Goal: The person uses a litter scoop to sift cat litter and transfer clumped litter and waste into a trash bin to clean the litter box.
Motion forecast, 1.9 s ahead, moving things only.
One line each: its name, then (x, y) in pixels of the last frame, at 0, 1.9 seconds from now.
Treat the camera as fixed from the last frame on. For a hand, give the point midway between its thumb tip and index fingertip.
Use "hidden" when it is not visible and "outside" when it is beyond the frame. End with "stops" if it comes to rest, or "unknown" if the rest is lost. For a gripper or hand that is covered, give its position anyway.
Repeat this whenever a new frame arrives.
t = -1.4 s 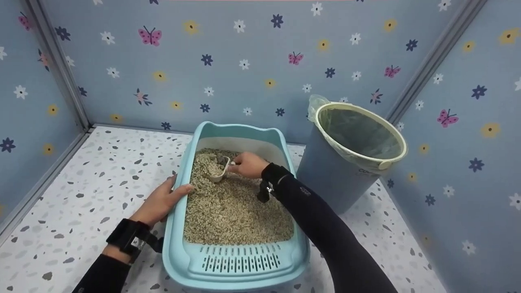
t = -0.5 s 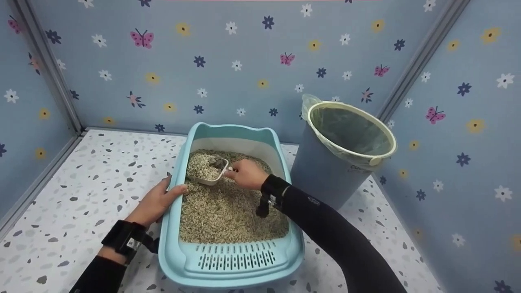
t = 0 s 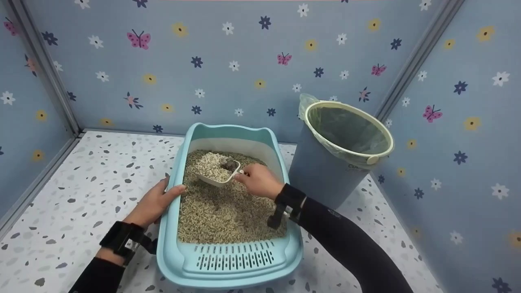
white slotted litter scoop: (217, 170) (238, 168)
gray-brown litter clump: (228, 166) (252, 165)
right hand: (235, 176) (259, 183)

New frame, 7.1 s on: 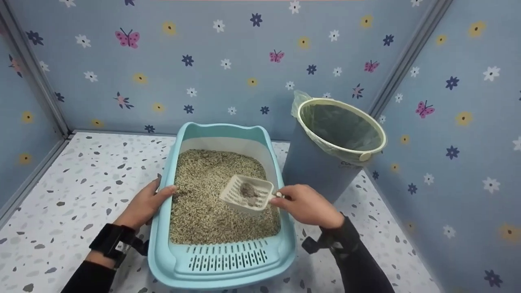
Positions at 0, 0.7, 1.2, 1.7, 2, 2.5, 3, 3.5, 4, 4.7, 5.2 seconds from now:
white slotted litter scoop: hidden (238, 190) (247, 177) (263, 149) (281, 125) (322, 103) (331, 116) (330, 122) (334, 110) (252, 166) (262, 193)
gray-brown litter clump: hidden (239, 186) (248, 174) (263, 147) (280, 122) (323, 101) (332, 113) hidden hidden hidden hidden

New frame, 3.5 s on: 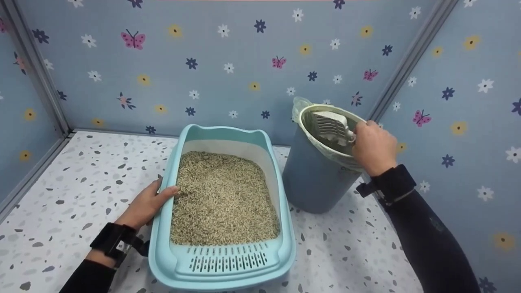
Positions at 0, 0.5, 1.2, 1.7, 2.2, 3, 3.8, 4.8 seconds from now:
white slotted litter scoop: (331, 128) (335, 116) (255, 169) (264, 195) (257, 191) (241, 185) (221, 188) (205, 197)
right hand: (353, 138) (355, 132) (278, 166) (259, 170) (253, 169) (247, 164) (232, 174) (217, 190)

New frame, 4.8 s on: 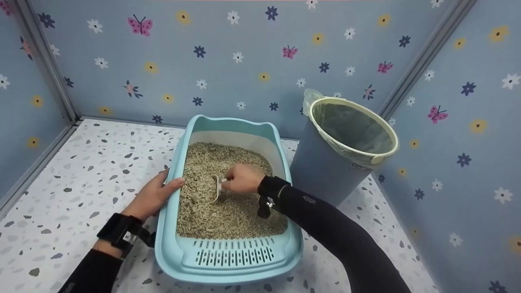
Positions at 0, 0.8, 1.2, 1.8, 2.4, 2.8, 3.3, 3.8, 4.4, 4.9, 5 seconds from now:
white slotted litter scoop: (212, 189) (206, 187) (205, 188) (204, 188) (202, 184) (200, 182) (199, 179) (200, 182) stops
right hand: (224, 182) (222, 180) (221, 180) (221, 182) (220, 179) (217, 178) (215, 176) (216, 179) stops

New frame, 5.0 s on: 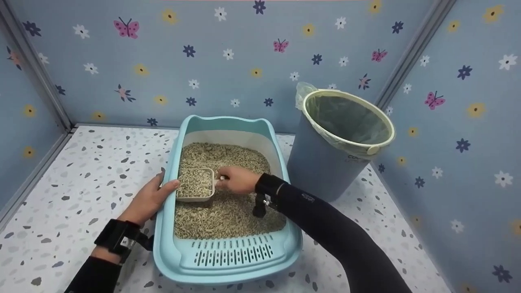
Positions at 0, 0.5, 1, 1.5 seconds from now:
white slotted litter scoop: (195, 185) (200, 174) (217, 160) (229, 155)
small gray litter clump: hidden (185, 162) (209, 144) (223, 141)
right hand: (212, 182) (218, 176) (234, 174) (246, 172)

